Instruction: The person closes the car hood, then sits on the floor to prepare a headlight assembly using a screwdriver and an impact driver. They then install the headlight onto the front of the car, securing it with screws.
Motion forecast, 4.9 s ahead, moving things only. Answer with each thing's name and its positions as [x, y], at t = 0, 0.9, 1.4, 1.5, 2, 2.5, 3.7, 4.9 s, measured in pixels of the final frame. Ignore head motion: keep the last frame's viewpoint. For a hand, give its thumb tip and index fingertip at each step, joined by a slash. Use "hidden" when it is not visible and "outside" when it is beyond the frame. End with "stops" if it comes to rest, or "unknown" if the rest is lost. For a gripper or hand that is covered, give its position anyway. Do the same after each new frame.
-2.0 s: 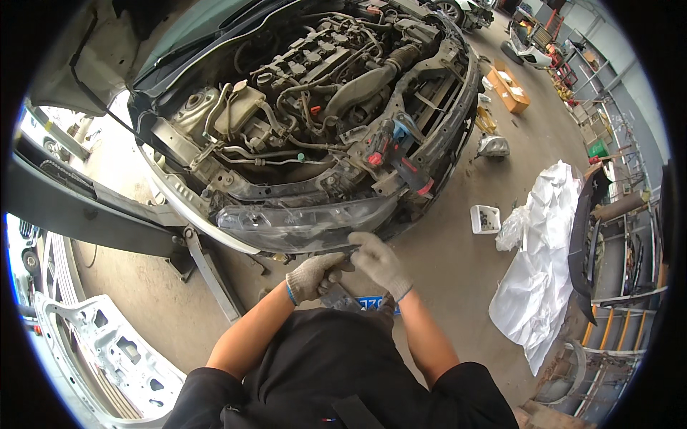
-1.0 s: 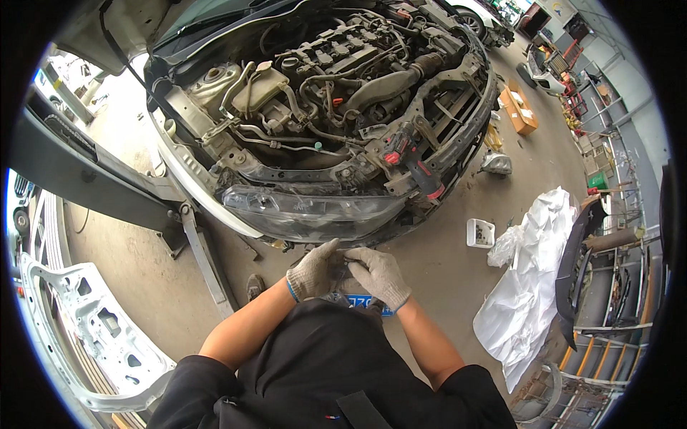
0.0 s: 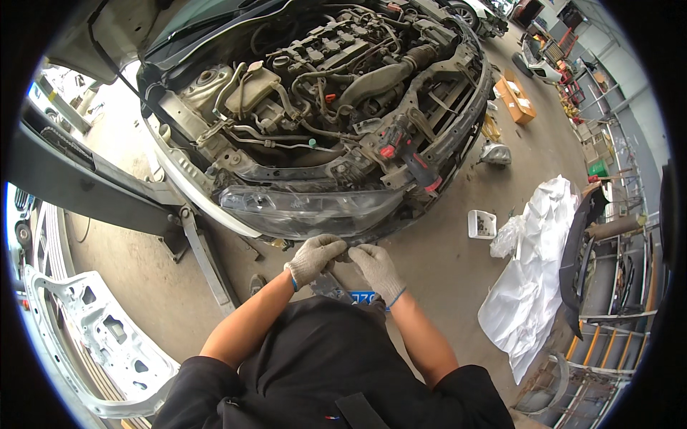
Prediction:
small metal screw: [348, 248] [349, 206] stops
left hand: [344, 242]/[345, 246] [344, 214]/[348, 220] [346, 212]/[345, 220] [347, 211]/[345, 220] [346, 210]/[344, 219] [346, 209]/[346, 216] stops
right hand: [353, 252]/[350, 258] [350, 207]/[344, 212] [351, 209]/[348, 215] [351, 208]/[347, 215] [348, 208]/[345, 213] [349, 207]/[347, 214] [386, 201]/[381, 197] [369, 208]/[363, 208]

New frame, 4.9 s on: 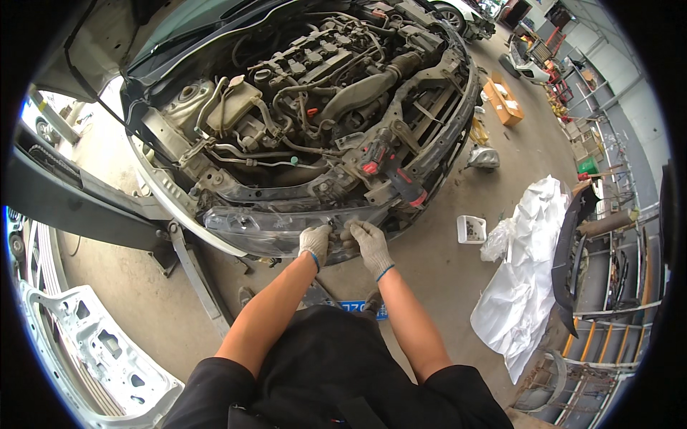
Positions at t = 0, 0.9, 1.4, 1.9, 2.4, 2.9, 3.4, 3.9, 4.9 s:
red and black cordless impact driver: [392, 172] [396, 170] [389, 160] [402, 229] [353, 277] [351, 274] stops
right hand: [354, 226]/[348, 225] [419, 169]/[418, 165] [387, 174]/[400, 149] [407, 229]/[400, 213] [354, 286]/[345, 272] [348, 282]/[345, 268] [348, 281]/[345, 268] [349, 280]/[345, 268] [337, 280]/[340, 268]

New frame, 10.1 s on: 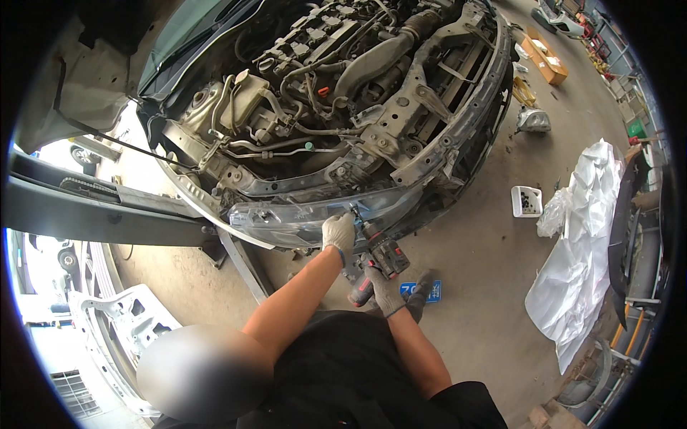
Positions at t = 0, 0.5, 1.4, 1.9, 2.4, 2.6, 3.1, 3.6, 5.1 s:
right hand: [364, 269]/[373, 254] [368, 263]/[375, 254] [370, 267]/[372, 257] [369, 266]/[370, 258] [369, 265]/[374, 254] [372, 261]/[379, 250] [365, 267]/[373, 257] [364, 267]/[369, 256] [378, 265]/[383, 256]

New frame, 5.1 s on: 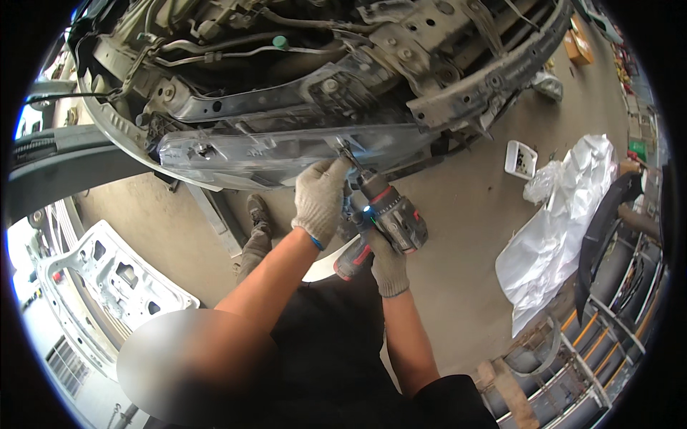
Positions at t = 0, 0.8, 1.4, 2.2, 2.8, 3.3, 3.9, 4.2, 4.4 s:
red and black cordless impact driver: [385, 225] [380, 224] [383, 232] [287, 214] [301, 202] [334, 206] [332, 202] [314, 209] [309, 207]
left hand: [348, 160]/[350, 170] [342, 155]/[341, 167] [344, 164]/[348, 170] [229, 170]/[239, 179] [240, 159]/[241, 175] [189, 146]/[191, 157] [179, 131]/[178, 142] [174, 131]/[175, 143] [171, 145]/[177, 154]
right hand: [364, 226]/[371, 210] [358, 231]/[366, 215] [363, 238]/[368, 223] [274, 227]/[282, 206] [286, 220]/[296, 199] [321, 218]/[326, 198] [320, 217]/[321, 199] [303, 224]/[304, 204] [296, 220]/[300, 199]

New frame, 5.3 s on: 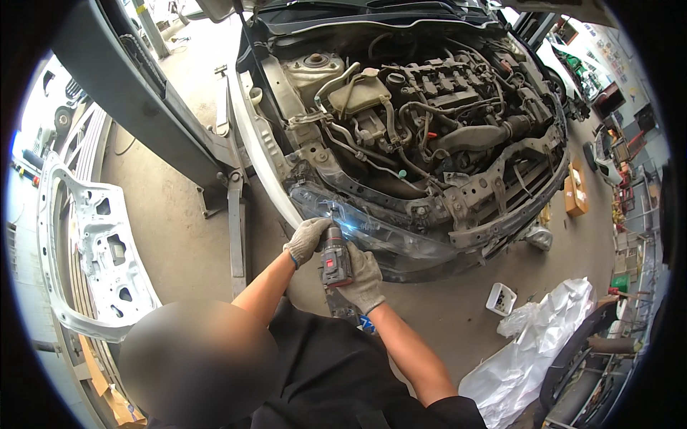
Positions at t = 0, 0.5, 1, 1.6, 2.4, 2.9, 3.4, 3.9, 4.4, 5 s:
red and black cordless impact driver: [336, 263] [336, 264] [335, 265] [334, 266] [335, 264] [336, 265] [338, 263] [344, 263] [354, 277] [365, 291]
left hand: [329, 223]/[336, 228] [334, 221]/[337, 230] [334, 217]/[337, 220] [334, 219]/[337, 221] [334, 218]/[336, 221] [336, 220]/[337, 223] [329, 216]/[323, 212] stops
right hand: [331, 276]/[351, 245] [336, 274]/[353, 246] [342, 271]/[351, 245] [343, 270]/[351, 245] [344, 269]/[351, 245] [340, 271]/[347, 248] [342, 272]/[351, 247] [340, 275]/[355, 246] [346, 287]/[359, 260] [355, 300]/[369, 277]

